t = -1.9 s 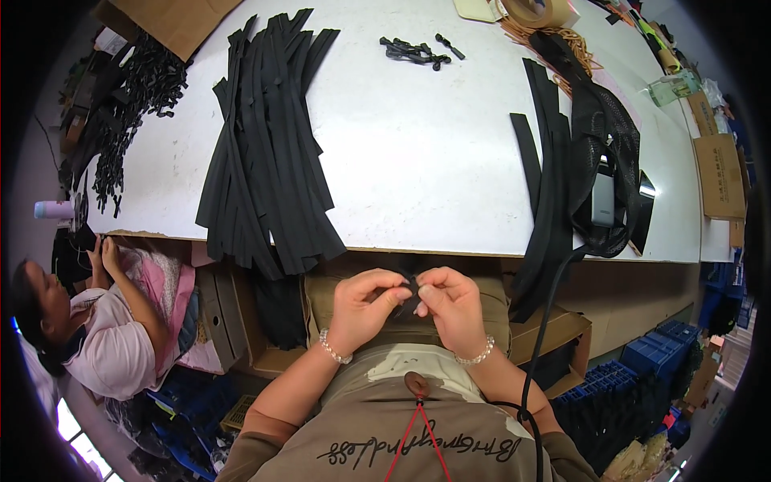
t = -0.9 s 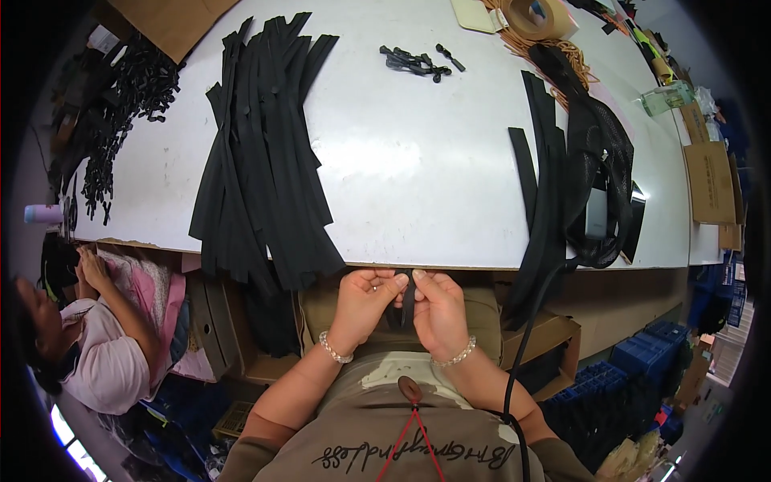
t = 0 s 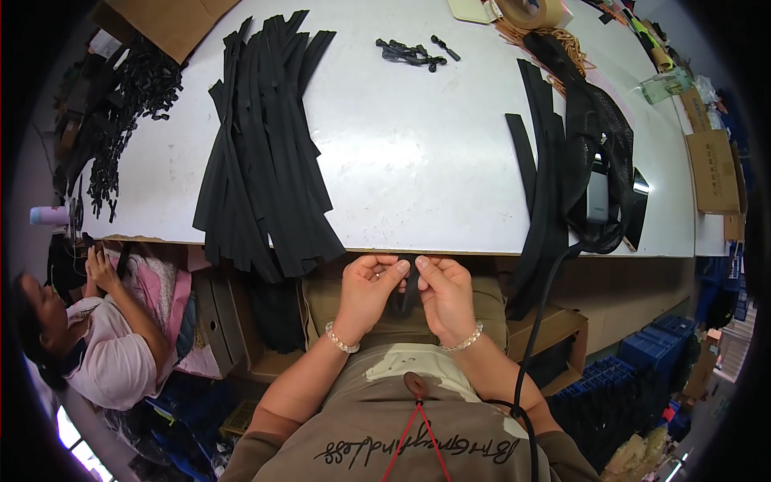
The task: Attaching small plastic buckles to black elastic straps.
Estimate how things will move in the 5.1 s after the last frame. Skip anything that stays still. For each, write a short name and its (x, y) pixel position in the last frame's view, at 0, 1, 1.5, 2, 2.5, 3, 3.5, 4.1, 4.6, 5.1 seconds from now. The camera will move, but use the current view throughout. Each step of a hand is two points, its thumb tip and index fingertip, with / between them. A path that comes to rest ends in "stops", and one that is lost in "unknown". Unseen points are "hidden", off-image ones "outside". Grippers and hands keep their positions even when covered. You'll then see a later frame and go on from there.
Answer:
black zipper strap: (408, 288) (416, 302) (422, 321) (426, 338) (426, 338) (427, 354) (429, 339) (431, 338) (434, 310) (430, 304)
left hand: (404, 265)/(404, 264) (420, 333)/(428, 324) (419, 321)/(417, 311) (414, 306)/(413, 311) (418, 301)/(412, 316) (421, 300)/(421, 319) (415, 296)/(416, 310) (417, 295)/(424, 301) (420, 322)/(426, 305) (423, 329)/(423, 319)
right hand: (421, 259)/(419, 260) (436, 321)/(442, 316) (432, 319)/(436, 316) (420, 326)/(400, 305) (414, 322)/(407, 322) (421, 333)/(415, 331) (420, 317)/(413, 323) (426, 313)/(419, 311) (445, 314)/(447, 305) (446, 318)/(452, 315)

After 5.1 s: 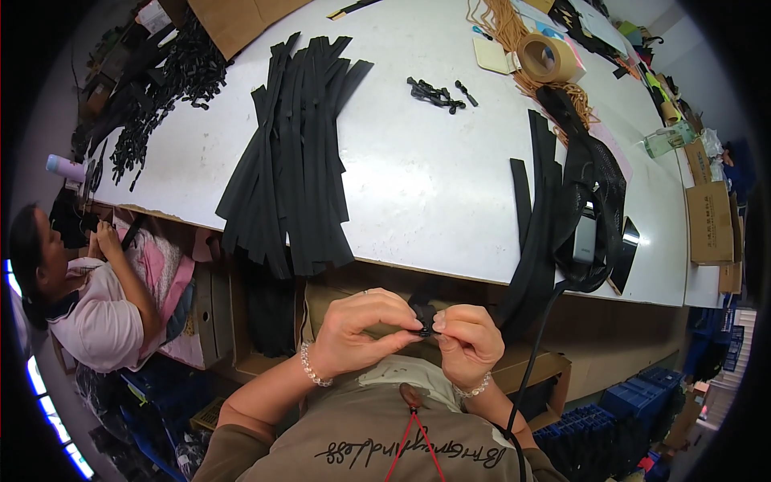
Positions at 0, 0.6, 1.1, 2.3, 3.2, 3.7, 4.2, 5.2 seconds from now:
black zipper strap: (423, 313) (420, 310) (421, 322) (407, 320) (423, 339) (421, 349) (429, 335) (419, 340)
left hand: (414, 335)/(416, 325) (411, 330)/(409, 319) (413, 327)/(410, 319) (406, 312)/(415, 284) (422, 307)/(413, 316) (417, 312)/(412, 325) (416, 296)/(413, 310) (406, 296)/(413, 309)
right hand: (436, 328)/(441, 325) (431, 328)/(437, 314) (428, 326)/(429, 313) (417, 320)/(411, 310) (423, 316)/(416, 319) (414, 329)/(409, 337) (418, 321)/(416, 327) (418, 319)/(412, 319)

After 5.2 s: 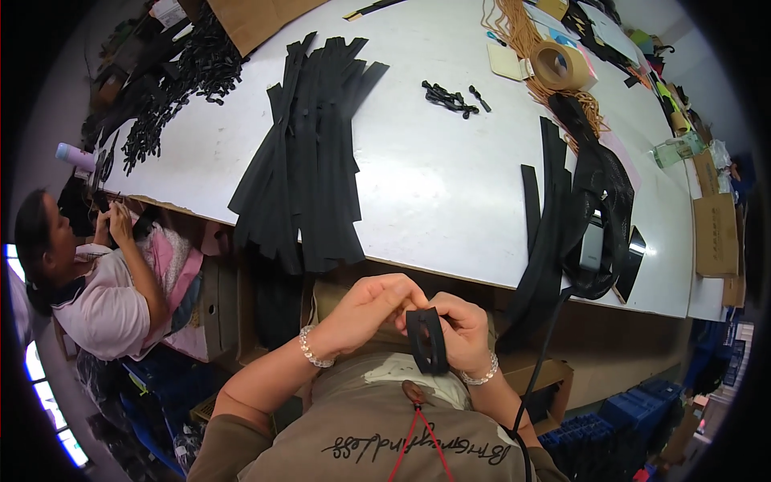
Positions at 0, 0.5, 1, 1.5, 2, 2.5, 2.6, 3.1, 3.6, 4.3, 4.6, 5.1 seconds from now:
black zipper strap: (426, 340) (428, 310) (429, 310) (428, 319) (426, 323) (427, 323) (426, 323) (422, 313) (421, 311) stops
left hand: (416, 296)/(422, 309) (420, 322)/(419, 311) (419, 333)/(427, 322) (417, 330)/(419, 323) (417, 334)/(418, 330) (421, 328)/(417, 322) (421, 328)/(417, 323) (417, 312)/(412, 307) (420, 314)/(426, 302) (419, 289)/(423, 283) (418, 282)/(419, 282) (416, 282)/(418, 284)
right hand: (426, 319)/(420, 319) (440, 322)/(443, 309) (434, 329)/(437, 326) (439, 332)/(445, 328) (437, 333)/(445, 324) (428, 332)/(437, 318) (429, 332)/(435, 320) (430, 320)/(432, 305) (422, 322)/(425, 322) (429, 293)/(428, 293) (433, 288)/(432, 286) (434, 287)/(434, 287)

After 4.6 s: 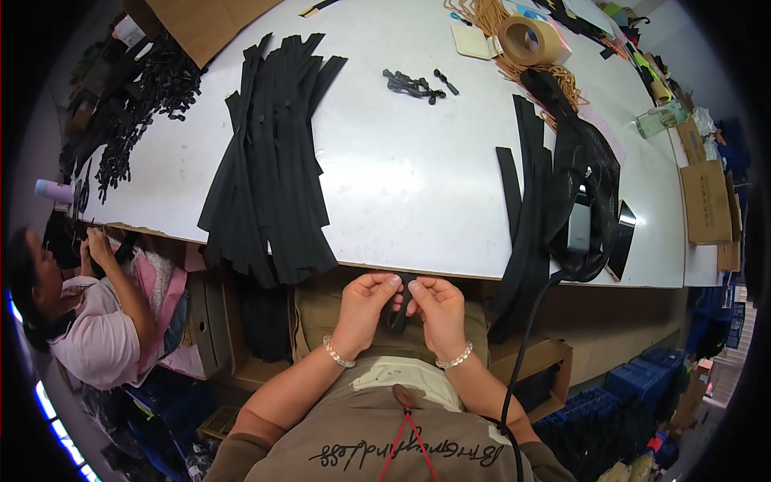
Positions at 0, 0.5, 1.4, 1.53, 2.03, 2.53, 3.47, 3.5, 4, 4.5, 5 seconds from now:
black zipper strap: (399, 306) (400, 306) (398, 303) (397, 304) (399, 305) (404, 303) (405, 296) (405, 296) (397, 301) (398, 325) (400, 320)
left hand: (397, 281)/(399, 280) (396, 281)/(398, 282) (396, 282)/(396, 279) (395, 280)/(396, 278) (396, 281)/(397, 283) (398, 299)/(396, 296) (402, 289)/(401, 289) (401, 287)/(400, 287) (400, 306)/(401, 307) (403, 330)/(401, 327) (400, 328)/(406, 321)
right hand: (414, 286)/(413, 283) (414, 285)/(415, 284) (412, 290)/(412, 282) (412, 287)/(411, 282) (415, 283)/(413, 284) (416, 299)/(415, 294) (419, 287)/(414, 286) (419, 287)/(414, 286) (415, 302)/(417, 297) (413, 328)/(417, 324) (421, 323)/(424, 317)

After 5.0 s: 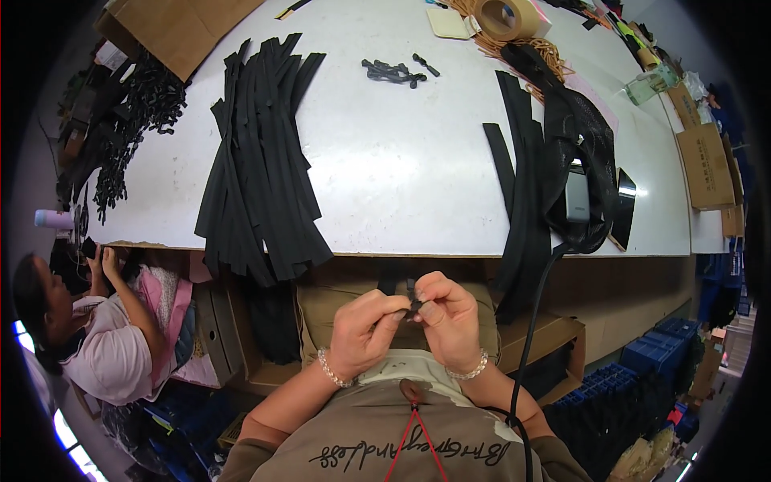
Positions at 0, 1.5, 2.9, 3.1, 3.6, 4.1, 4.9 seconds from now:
black zipper strap: (400, 306) (400, 314) (395, 290) (396, 289) (378, 286) (368, 286) (389, 280)
small black slider with pull tab: (413, 302) (414, 303) (414, 310) (414, 305) (411, 315) (411, 321) (411, 309)
left hand: (400, 315)/(406, 307) (400, 319)/(403, 313) (400, 319)/(402, 307) (403, 323)/(402, 309) (405, 334)/(404, 322) (406, 339)/(401, 332) (407, 319)/(409, 306)
right hand: (422, 308)/(424, 301) (424, 310)/(419, 298) (418, 323)/(426, 314) (418, 320)/(424, 314) (421, 327)/(420, 324) (421, 335)/(420, 331) (422, 311)/(422, 309)

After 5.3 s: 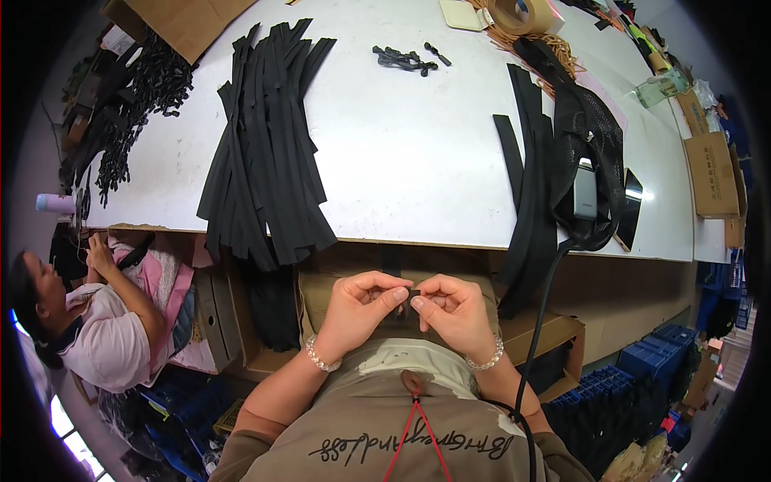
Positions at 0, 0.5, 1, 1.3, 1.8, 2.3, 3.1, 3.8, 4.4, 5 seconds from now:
black zipper strap: (406, 302) (408, 308) (401, 286) (400, 280) (403, 282) (404, 280) (405, 277) (407, 276) (408, 291) (400, 309)
small black slider with pull tab: (414, 293) (416, 294) (409, 256) (407, 261) (409, 262) (411, 264) (407, 264) (407, 266) hidden hidden
left hand: (404, 293)/(409, 285) (406, 299)/(410, 294) (401, 260)/(403, 256) (400, 255)/(404, 254) (399, 259)/(401, 258) (400, 268)/(401, 263) (398, 264)/(402, 262) (399, 256)/(404, 256) (399, 298)/(400, 285) (393, 287)/(399, 276)
right hand: (416, 301)/(417, 300) (417, 305)/(420, 302) (419, 262)/(416, 260) (418, 260)/(417, 256) (418, 260)/(418, 258) (421, 271)/(419, 265) (419, 264)/(417, 262) (421, 254)/(419, 254) (421, 298)/(422, 294) (410, 299)/(396, 279)

